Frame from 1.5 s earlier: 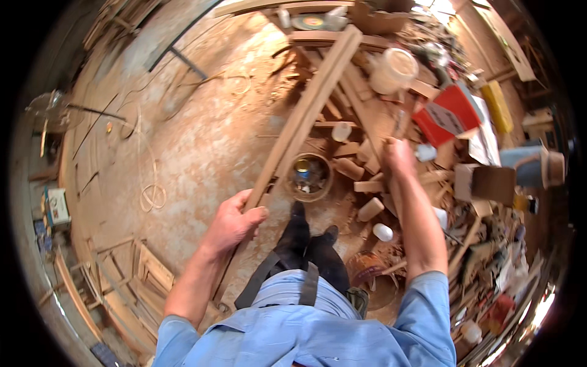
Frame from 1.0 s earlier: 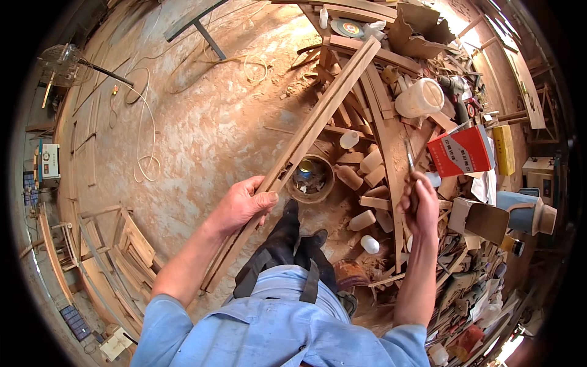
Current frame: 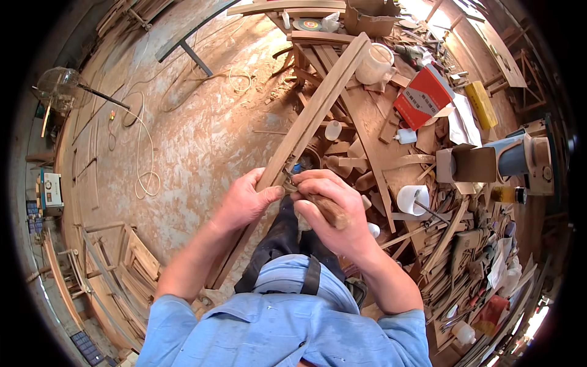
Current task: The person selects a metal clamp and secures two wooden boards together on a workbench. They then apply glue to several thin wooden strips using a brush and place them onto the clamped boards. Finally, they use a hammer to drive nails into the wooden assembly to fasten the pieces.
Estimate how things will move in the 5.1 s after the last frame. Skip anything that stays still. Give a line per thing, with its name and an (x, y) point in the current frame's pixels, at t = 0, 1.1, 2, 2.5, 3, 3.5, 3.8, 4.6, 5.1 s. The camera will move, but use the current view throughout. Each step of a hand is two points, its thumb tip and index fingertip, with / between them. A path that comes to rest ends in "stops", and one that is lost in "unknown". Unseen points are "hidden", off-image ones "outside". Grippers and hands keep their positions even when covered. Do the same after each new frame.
long curved wooden rail with mortises: (286, 161) (269, 176) (277, 181) (280, 183) (271, 178) (234, 178) (234, 170) (300, 179) (335, 192)
chisel with wooden handle: (314, 198) (328, 209) (301, 195) (318, 167) (285, 181) (367, 116) (382, 136) (406, 153) (406, 153)
left hand: (285, 189)/(280, 176) (269, 196)/(266, 198) (278, 203)/(275, 201) (278, 210)/(270, 199) (272, 205)/(265, 192) (227, 210)/(225, 199) (220, 207)/(219, 196) (279, 212)/(280, 200) (323, 216)/(323, 209)
right hand: (298, 207)/(303, 190) (315, 213)/(320, 204) (299, 197)/(305, 184) (312, 168)/(311, 166) (291, 177)/(294, 175) (363, 119)/(370, 118) (384, 139)/(383, 137) (431, 227)/(424, 230) (438, 208)/(434, 204)

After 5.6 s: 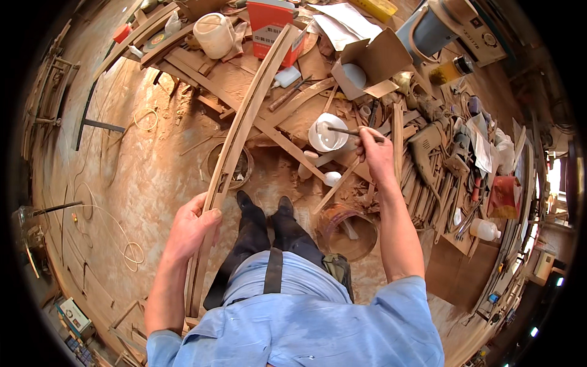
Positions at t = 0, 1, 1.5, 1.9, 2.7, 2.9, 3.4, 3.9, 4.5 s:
long curved wooden rail with mortises: (221, 179) (234, 175) (233, 183) (231, 185) (224, 190) (220, 192) (202, 197) (166, 231) (201, 284)
long dark-handled glue brush: (352, 132) (301, 168) (273, 190) (275, 196) (280, 198) (280, 201) (379, 146) (355, 142) (355, 142)
left hand: (220, 211)/(222, 199) (236, 206)/(233, 187) (237, 212)/(227, 190) (235, 213)/(229, 192) (224, 221)/(227, 206) (220, 220)/(225, 214) (203, 230)/(205, 217) (186, 271)/(182, 247) (212, 297)/(200, 286)
right hand: (361, 132)/(356, 130) (332, 152)/(324, 156) (279, 193)/(282, 188) (282, 199)/(282, 196) (298, 195)/(291, 199) (302, 198)/(294, 200) (387, 141)/(381, 146) (378, 140)/(376, 139) (386, 149)/(391, 150)

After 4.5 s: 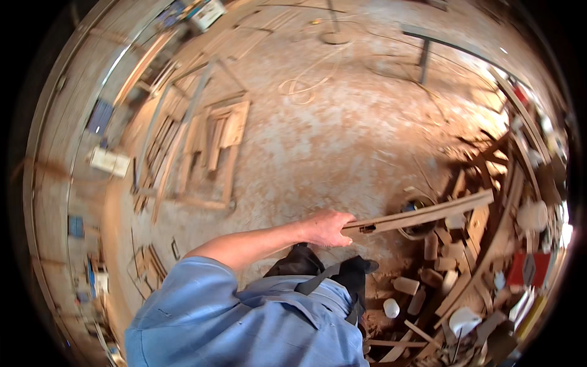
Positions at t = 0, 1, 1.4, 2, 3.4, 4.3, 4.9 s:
long curved wooden rail with mortises: (360, 228) (173, 201) (158, 187) (174, 170) hidden hidden hidden
short wooden rail with tenon ends: hidden hidden hidden hidden (362, 227) (428, 263) (440, 281)
left hand: (348, 242)/(352, 221) (175, 209)/(176, 206) (157, 196)/(156, 192) (171, 181)/(171, 177) (346, 235)/(349, 230) (417, 269)/(414, 263) (439, 284)/(427, 280)
right hand: (434, 357)/(431, 360) (410, 245)/(404, 252) (329, 233)/(326, 240) (266, 231)/(267, 242) (443, 351)/(439, 347) (462, 335)/(462, 332) (462, 361)/(461, 357)

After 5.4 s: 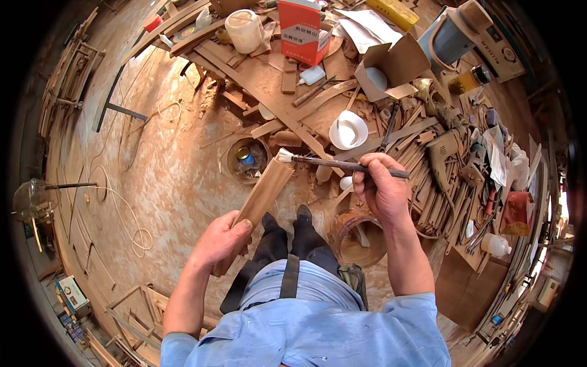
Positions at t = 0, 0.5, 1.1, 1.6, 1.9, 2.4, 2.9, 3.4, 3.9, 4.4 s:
long dark-handled glue brush: (344, 165) (341, 179) (340, 193) (329, 203) (328, 203) (373, 143) (373, 137) (339, 186) (323, 196) (329, 189)
short wooden rail with tenon ends: (253, 212) (250, 218) (242, 216) (243, 218) (241, 215) (184, 208) (182, 198) (196, 193) (195, 200) (192, 200)
left hand: (250, 218)/(252, 226) (245, 226)/(248, 234) (238, 236)/(224, 223) (239, 238)/(226, 223) (237, 236)/(224, 221) (183, 218)/(190, 209) (165, 200)/(172, 185) (188, 197)/(182, 179) (190, 204)/(183, 184) (185, 203)/(182, 188)
right hand: (373, 162)/(362, 161) (365, 177)/(357, 175) (354, 197)/(348, 191) (334, 212)/(335, 204) (333, 210)/(333, 202) (375, 142)/(374, 139) (384, 131)/(378, 136) (369, 171)/(360, 176) (338, 189)/(332, 191) (343, 182)/(336, 186)

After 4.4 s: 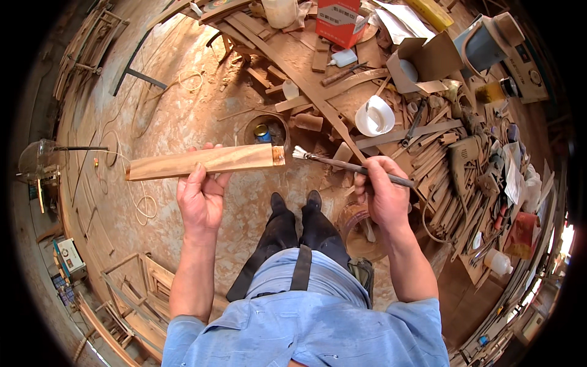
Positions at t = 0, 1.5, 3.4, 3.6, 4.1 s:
long dark-handled glue brush: (354, 168) (414, 138) hidden hidden hidden
short wooden rail with tenon ends: (206, 161) (206, 178) outside outside outside
left hand: (199, 164)/(197, 148) (199, 165)/(207, 170) outside outside outside
right hand: (369, 163)/(361, 166) (427, 144)/(420, 145) (180, 292)/(184, 289) (169, 307)/(172, 305) (230, 361)/(231, 358)

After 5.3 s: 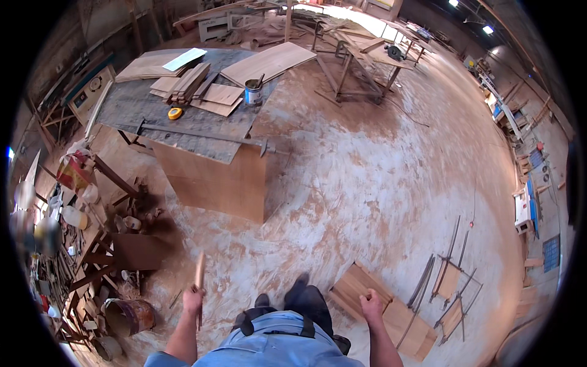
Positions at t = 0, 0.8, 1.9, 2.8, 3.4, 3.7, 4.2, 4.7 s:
short wooden rail with tenon ends: (199, 286) (232, 286) (393, 243) (355, 291) outside outside outside hidden
wide flat wooden panel: (268, 63) (268, 63) (274, 44) (170, 89) (207, 357) outside hidden hidden
left hand: (202, 293)/(199, 293) (230, 281)/(229, 287) (389, 238)/(390, 243) (355, 279)/(357, 295) outside outside unknown
right hand: (361, 296)/(368, 290) (336, 88)/(335, 77) (299, 36)/(296, 34) (238, 14)/(231, 16) (160, 335)/(156, 340) outside unknown

